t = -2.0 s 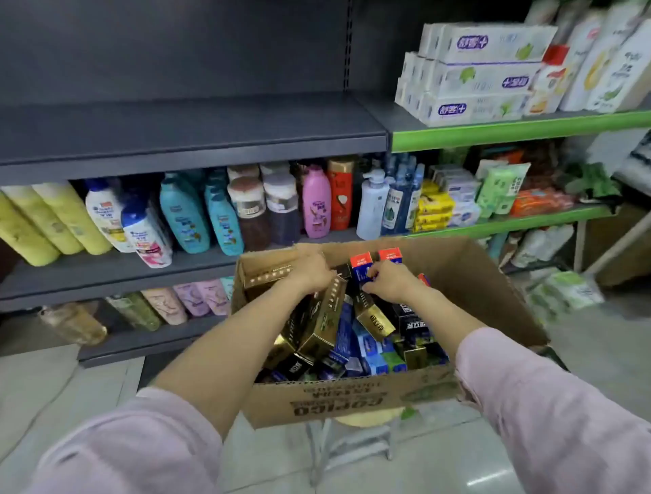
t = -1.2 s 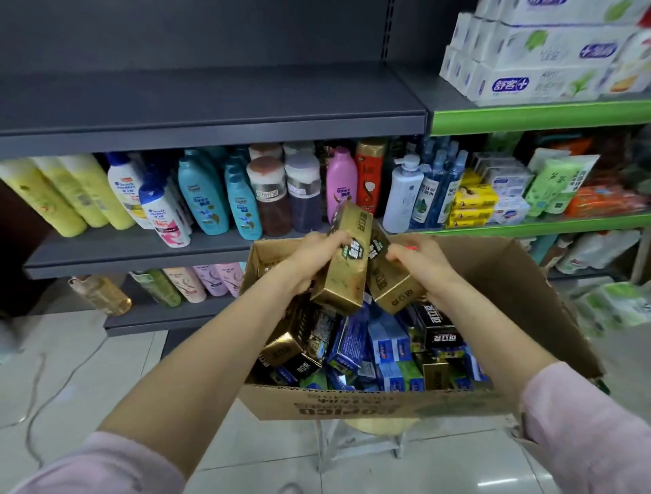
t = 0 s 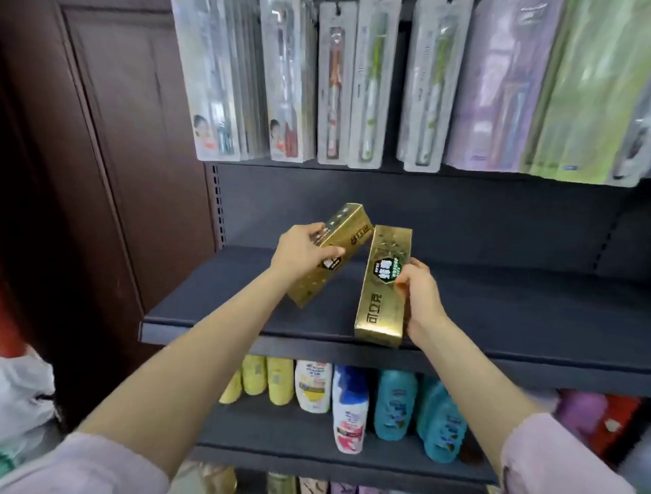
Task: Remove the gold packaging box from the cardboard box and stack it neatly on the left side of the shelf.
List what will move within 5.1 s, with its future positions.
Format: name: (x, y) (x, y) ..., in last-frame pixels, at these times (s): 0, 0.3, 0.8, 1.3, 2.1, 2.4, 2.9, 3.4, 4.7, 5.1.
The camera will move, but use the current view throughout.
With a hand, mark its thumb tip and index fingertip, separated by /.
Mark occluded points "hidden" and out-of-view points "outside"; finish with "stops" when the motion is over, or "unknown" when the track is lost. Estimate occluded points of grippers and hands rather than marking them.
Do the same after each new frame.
gold toothpaste box: (331, 253) (283, 235) (251, 221) (244, 233) (254, 243) (256, 243) stops
gold toothpaste box: (384, 285) (332, 264) (293, 238) (284, 237) (270, 232) (258, 222) (251, 209) (249, 218) hidden hidden
left hand: (346, 248)/(332, 234) (285, 226)/(278, 233) (261, 219)/(237, 221) (241, 224)/(237, 223) (246, 232)/(251, 224) (248, 218)/(254, 224) (239, 208)/(254, 186) (234, 211)/(245, 199) outside outside
right hand: (394, 277)/(395, 257) (337, 240)/(336, 251) (296, 221)/(293, 228) (285, 221)/(287, 222) (276, 213)/(295, 205) (269, 208)/(296, 196) (265, 222)/(282, 188) (266, 229)/(270, 201) outside outside

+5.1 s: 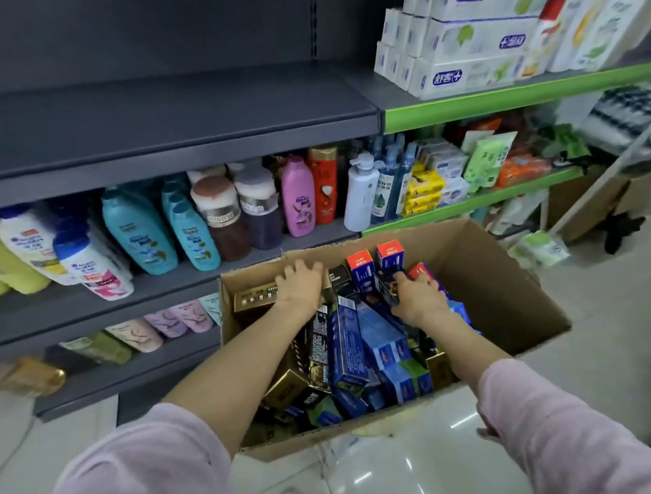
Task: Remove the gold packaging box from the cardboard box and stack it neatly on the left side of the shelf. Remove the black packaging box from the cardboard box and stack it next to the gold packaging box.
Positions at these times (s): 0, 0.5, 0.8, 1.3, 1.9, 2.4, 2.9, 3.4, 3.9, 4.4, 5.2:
gold toothpaste box: (273, 293) (320, 275) (263, 233) outside outside outside stops
black toothpaste box: (392, 297) (381, 266) (305, 215) outside outside outside outside outside outside outside outside
black toothpaste box: (339, 280) (339, 280) (339, 280) hidden hidden hidden hidden hidden hidden hidden (299, 289)
left hand: (318, 297)/(314, 271) (341, 220)/(324, 223) (253, 179)/(269, 194) outside outside outside outside outside outside outside (282, 286)/(281, 273)
right hand: (392, 305)/(398, 277) (379, 256)/(378, 254) (299, 202)/(286, 207) outside outside outside outside outside outside outside (323, 287)/(324, 265)

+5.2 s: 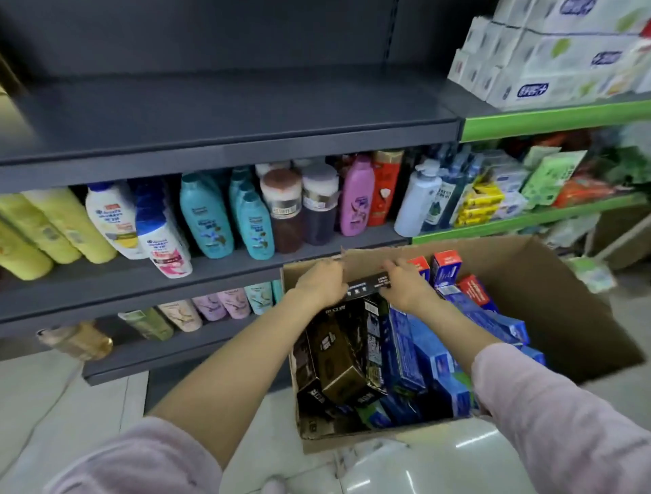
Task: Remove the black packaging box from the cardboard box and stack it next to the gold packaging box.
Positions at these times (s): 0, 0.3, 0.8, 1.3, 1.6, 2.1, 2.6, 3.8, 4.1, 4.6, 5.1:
gold toothpaste box: (336, 356) (336, 356) (336, 356) (338, 366) (350, 342) (330, 238) (70, 111) outside outside outside outside
black toothpaste box: (364, 287) (361, 290) (352, 299) (369, 295) (380, 300) (371, 199) (155, 95) outside outside outside outside
left hand: (343, 282)/(339, 270) (342, 308)/(340, 286) (341, 310)/(320, 295) (357, 338)/(329, 326) (368, 311)/(337, 290) (340, 204)/(324, 207) (79, 97)/(34, 66) outside outside outside outside
right hand: (381, 288)/(382, 267) (385, 298)/(377, 273) (381, 297)/(374, 272) (383, 310)/(399, 291) (384, 310)/(402, 299) (371, 204)/(375, 182) (125, 99)/(126, 59) outside outside outside outside

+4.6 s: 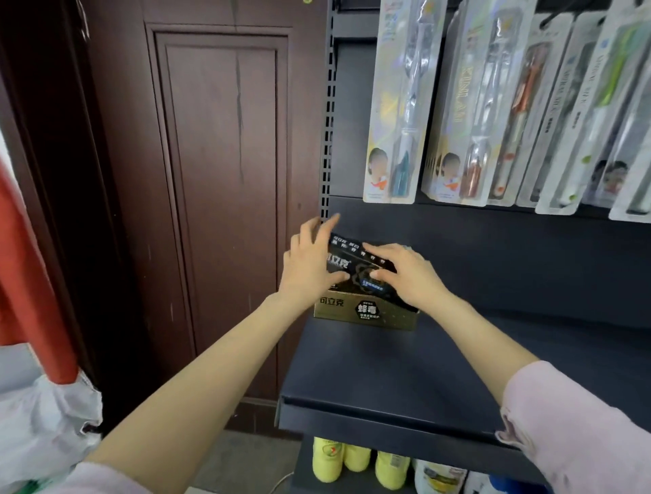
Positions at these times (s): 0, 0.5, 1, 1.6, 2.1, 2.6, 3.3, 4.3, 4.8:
left hand: (347, 273)/(333, 211) (338, 270)/(339, 244) (430, 298)/(429, 286) outside outside outside outside outside outside
right hand: (372, 268)/(364, 238) (374, 272)/(368, 247) (477, 310)/(459, 303) outside outside outside outside outside outside

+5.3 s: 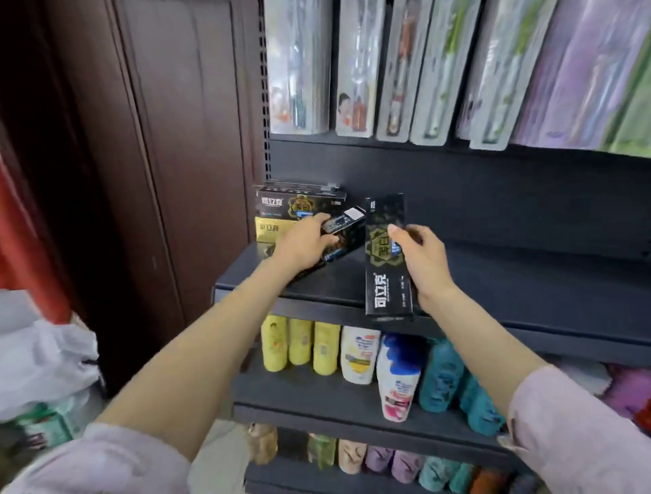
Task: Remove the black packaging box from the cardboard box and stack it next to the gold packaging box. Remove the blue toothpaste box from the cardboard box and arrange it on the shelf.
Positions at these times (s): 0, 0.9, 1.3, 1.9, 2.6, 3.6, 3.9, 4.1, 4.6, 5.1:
black toothpaste box: (388, 257) (296, 200) (290, 207) (289, 208) (293, 196) (291, 209) stops
black toothpaste box: (323, 242) (288, 240) stops
left hand: (336, 233)/(327, 212) (269, 232)/(245, 191) (269, 218)/(260, 188) (276, 215)/(269, 187) (284, 185)/(284, 187) (366, 226)/(368, 218) (528, 328)/(525, 323) (601, 434)/(594, 428) outside outside
right hand: (386, 222)/(393, 227) (277, 195)/(273, 172) (284, 211)/(287, 177) (305, 218)/(311, 193) (285, 202)/(315, 182) (380, 227)/(375, 217) (547, 336)/(533, 333) (646, 456)/(628, 452) outside outside

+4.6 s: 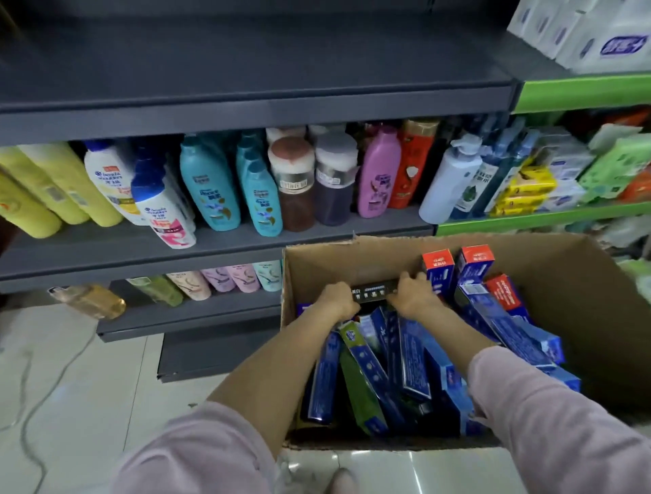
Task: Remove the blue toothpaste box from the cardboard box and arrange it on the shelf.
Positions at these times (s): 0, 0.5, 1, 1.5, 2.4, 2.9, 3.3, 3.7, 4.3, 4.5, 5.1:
black toothpaste box: (372, 292) (374, 297) (372, 295) (365, 239) outside outside outside outside stops
blue toothpaste box: (411, 356) (411, 356) (417, 362) (432, 323) outside outside outside outside outside outside outside
left hand: (356, 306)/(346, 299) (364, 317)/(336, 292) (360, 305)/(350, 276) (363, 257)/(332, 244) outside outside outside outside outside outside outside/(74, 3)
right hand: (387, 293)/(403, 280) (386, 300)/(415, 282) (381, 337)/(403, 309) (415, 253)/(401, 258) outside outside outside outside outside (116, 2)/outside outside

